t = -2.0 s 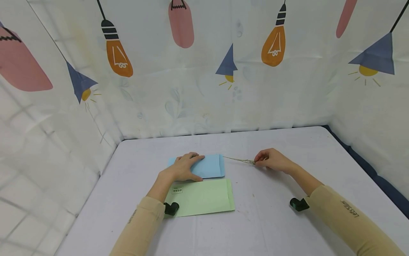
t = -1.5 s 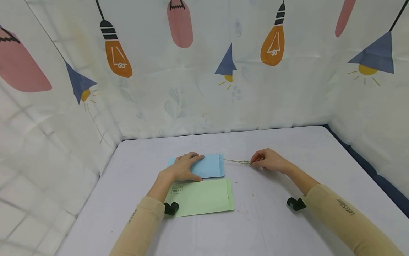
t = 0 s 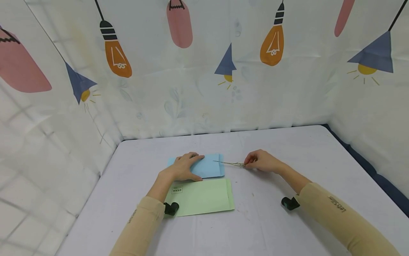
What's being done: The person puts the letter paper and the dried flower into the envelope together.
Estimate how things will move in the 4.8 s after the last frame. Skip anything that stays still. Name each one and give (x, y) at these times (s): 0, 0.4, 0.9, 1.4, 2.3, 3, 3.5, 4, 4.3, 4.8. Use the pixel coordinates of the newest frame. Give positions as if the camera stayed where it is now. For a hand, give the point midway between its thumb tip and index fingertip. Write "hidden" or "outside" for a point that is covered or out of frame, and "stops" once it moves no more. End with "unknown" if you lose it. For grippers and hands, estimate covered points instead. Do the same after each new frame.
dried flower sprig: (235, 164) (233, 163) (230, 163) (235, 163) (236, 162) (229, 164) (226, 164) (224, 166) stops
right hand: (240, 167) (239, 167) (236, 168) (241, 166) (243, 166) (233, 166) (227, 167) (221, 168) stops

